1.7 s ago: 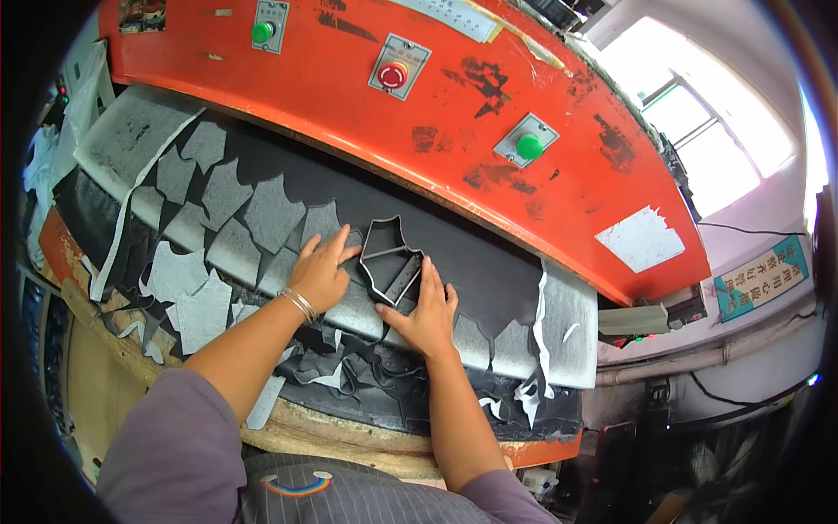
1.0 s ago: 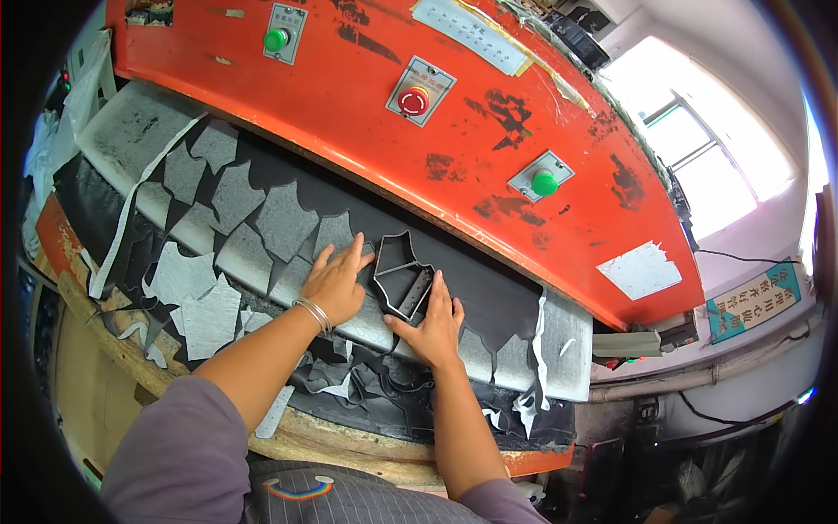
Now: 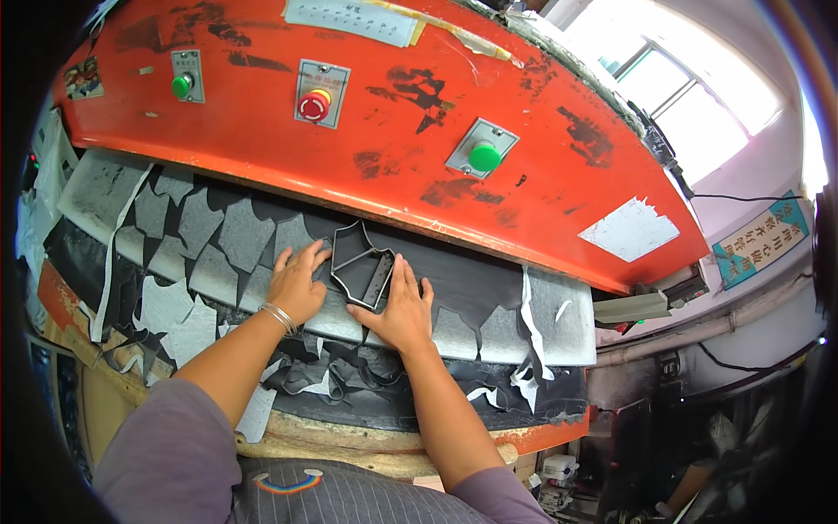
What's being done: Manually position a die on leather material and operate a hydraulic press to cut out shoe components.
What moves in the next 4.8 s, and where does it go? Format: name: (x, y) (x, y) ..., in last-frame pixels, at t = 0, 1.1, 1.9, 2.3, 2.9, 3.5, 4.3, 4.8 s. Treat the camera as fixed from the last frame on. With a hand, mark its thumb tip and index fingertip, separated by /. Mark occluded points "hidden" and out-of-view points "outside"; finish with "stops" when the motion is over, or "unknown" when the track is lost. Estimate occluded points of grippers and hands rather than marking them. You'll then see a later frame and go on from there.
metal cutting die: (361, 266) hidden (360, 264) (360, 295) (438, 294) (427, 286) (424, 293) (424, 293)
left hand: (314, 285)/(318, 245) (272, 390)/(267, 388) (334, 402)/(340, 394) (348, 274)/(346, 271) (314, 363)/(292, 339) (384, 297)/(378, 256) (304, 235)/(300, 220) (118, 134)/(130, 148)
right hand: (352, 312)/(404, 259) (322, 434)/(333, 396) (355, 365)/(379, 311) (350, 330)/(373, 289) (425, 319)/(444, 282) (418, 329)/(450, 277) (432, 331)/(474, 276) (496, 238)/(522, 236)

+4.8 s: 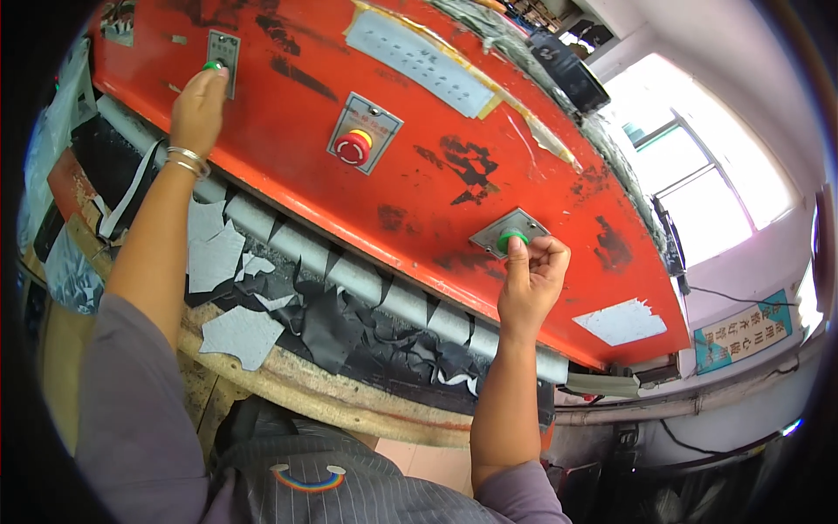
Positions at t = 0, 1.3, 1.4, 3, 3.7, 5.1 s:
metal cutting die: (438, 279) (438, 279) (440, 275) (479, 294) (479, 295) (496, 298)
left hand: (221, 67)/(222, 83) (396, 268)/(388, 255) (413, 263)/(403, 251) (447, 304)/(451, 267) (444, 308)/(450, 269) (266, 87)/(233, 74)
right hand: (516, 240)/(533, 243) (422, 305)/(452, 278) (423, 301)/(451, 274) (466, 331)/(494, 294) (479, 337)/(500, 294) (513, 276)/(541, 247)

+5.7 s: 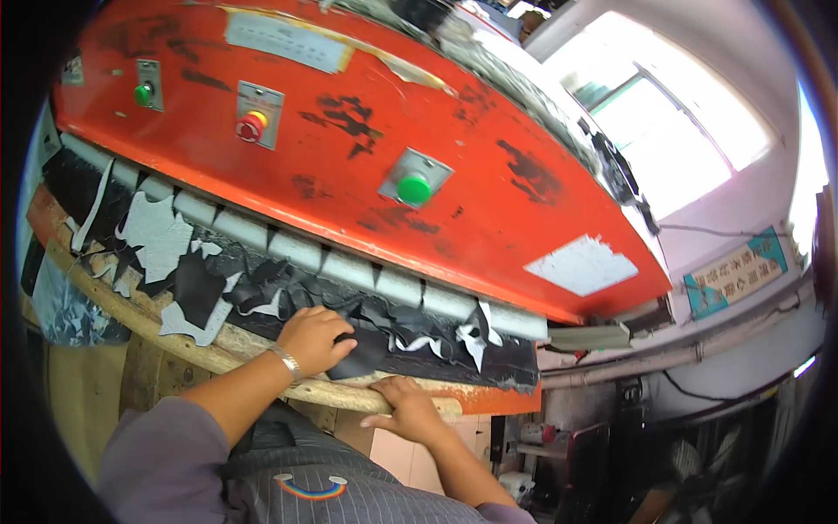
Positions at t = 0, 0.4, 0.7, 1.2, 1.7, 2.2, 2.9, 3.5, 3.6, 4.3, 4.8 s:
metal cutting die: (422, 279) (422, 279) (422, 279) (446, 287) (476, 294) (457, 263) (459, 266) stops
black cut leather piece: (360, 356) (367, 342) (276, 366) stops
black cut leather piece: hidden hidden hidden (412, 296) (435, 376) (425, 419) (421, 409) (406, 406) stops
left hand: (350, 341)/(345, 327) (364, 357)/(353, 334) (325, 318)/(316, 297) (429, 264)/(418, 266) (428, 373)/(427, 369) (413, 415)/(416, 410) (438, 376)/(439, 359) (424, 271)/(427, 235) (424, 271)/(428, 235) (425, 270)/(433, 236) (425, 270)/(437, 235)
right hand: (365, 412)/(379, 382) (368, 408)/(382, 382) (386, 397)/(393, 368) (432, 301)/(438, 290) (478, 310)/(479, 290) (464, 291)/(460, 288) (442, 303)/(478, 267) (463, 298)/(488, 258) (460, 295)/(487, 255) (461, 295)/(481, 256) (464, 296)/(491, 256)

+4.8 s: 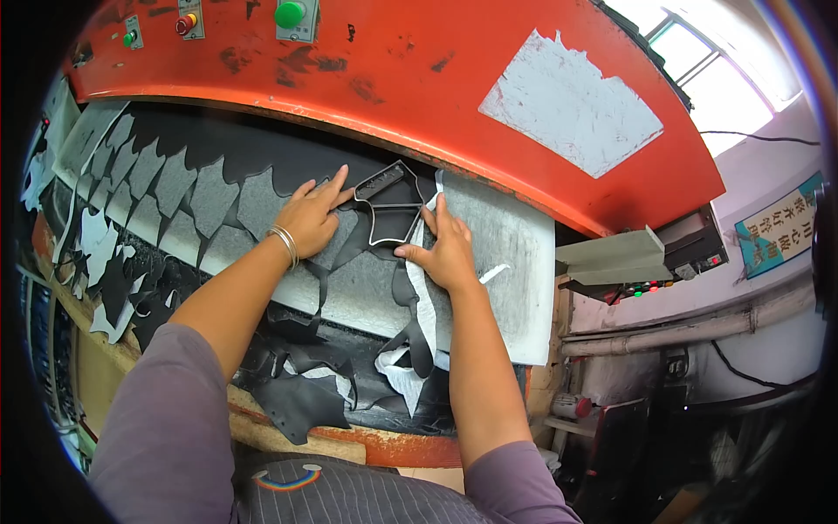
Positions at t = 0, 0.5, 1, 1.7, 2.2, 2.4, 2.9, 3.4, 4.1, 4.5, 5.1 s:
metal cutting die: (392, 204) (390, 209) (389, 212) hidden hidden hidden (357, 217) (386, 202) (283, 410) hidden hidden
black cut leather piece: (153, 321) (153, 321) (153, 321) (153, 321) (153, 321) (153, 321) (153, 321) (153, 321) (153, 321) (136, 300) (100, 233)
black cut leather piece: (300, 405) (300, 405) (300, 405) (300, 405) (338, 397) (353, 374) (363, 388) (408, 248) (281, 316) (281, 316) (300, 349)
left hand: (329, 215)/(342, 164) (326, 216)/(338, 169) (320, 220)/(328, 175) (75, 121)/(70, 109) (256, 406)/(258, 370) (292, 418)/(289, 379) (288, 417)/(292, 399) (348, 258)/(352, 240) (209, 377)/(198, 347) (122, 324)/(114, 307) (86, 245)/(84, 232)

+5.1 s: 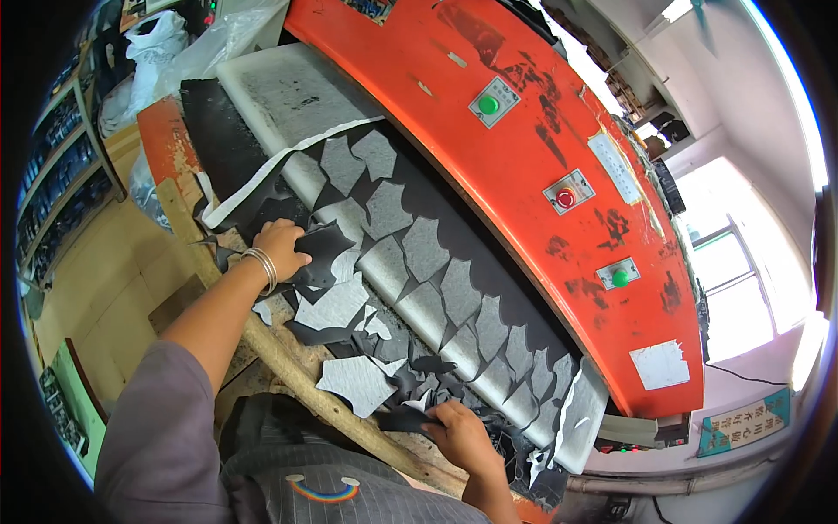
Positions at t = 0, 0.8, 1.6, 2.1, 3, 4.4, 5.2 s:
large black leather sheet: (458, 249) (458, 249) (458, 249) (458, 249) (458, 249) (453, 259) (430, 270)
black cut leather piece: (321, 252) (362, 334) (339, 291) (284, 406) hidden hidden hidden
black cut leather piece: (403, 419) (362, 403) (335, 315) (362, 302) hidden hidden hidden
left hand: (306, 259)/(301, 235) (340, 343)/(340, 315) (322, 317)/(314, 290) (285, 431)/(284, 406) unknown
right hand: (424, 429)/(431, 414) (358, 400)/(358, 365) (346, 346)/(361, 328) (341, 375)/(351, 349) (299, 523)/(284, 506) (527, 349)/(535, 347) (486, 418)/(501, 405)

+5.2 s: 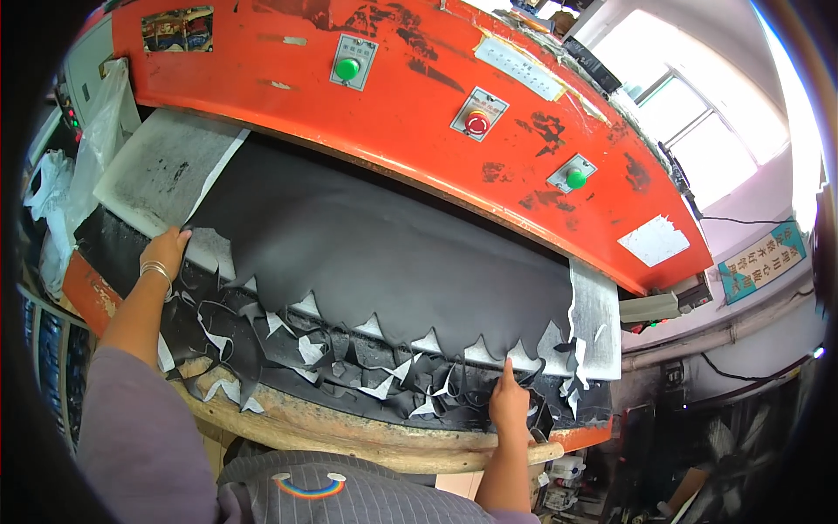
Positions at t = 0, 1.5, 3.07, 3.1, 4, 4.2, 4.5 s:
metal cutting die: (537, 417) hidden (488, 355) (446, 351) (201, 185) (211, 186) (210, 194)
large black leather sheet: (380, 255) (350, 255) (258, 230) (256, 229) (257, 223) stops
left hand: (185, 233)/(174, 240) (225, 154)/(212, 153) (188, 202)/(197, 194) (188, 203)/(201, 192) (182, 205)/(185, 166) (187, 194)/(188, 158) (187, 198)/(190, 161)
right hand: (499, 384)/(509, 363) (533, 304)/(537, 301) (476, 372)/(508, 352) (435, 346)/(472, 323) (206, 215)/(245, 176) (221, 230)/(246, 192) (222, 240)/(240, 201)

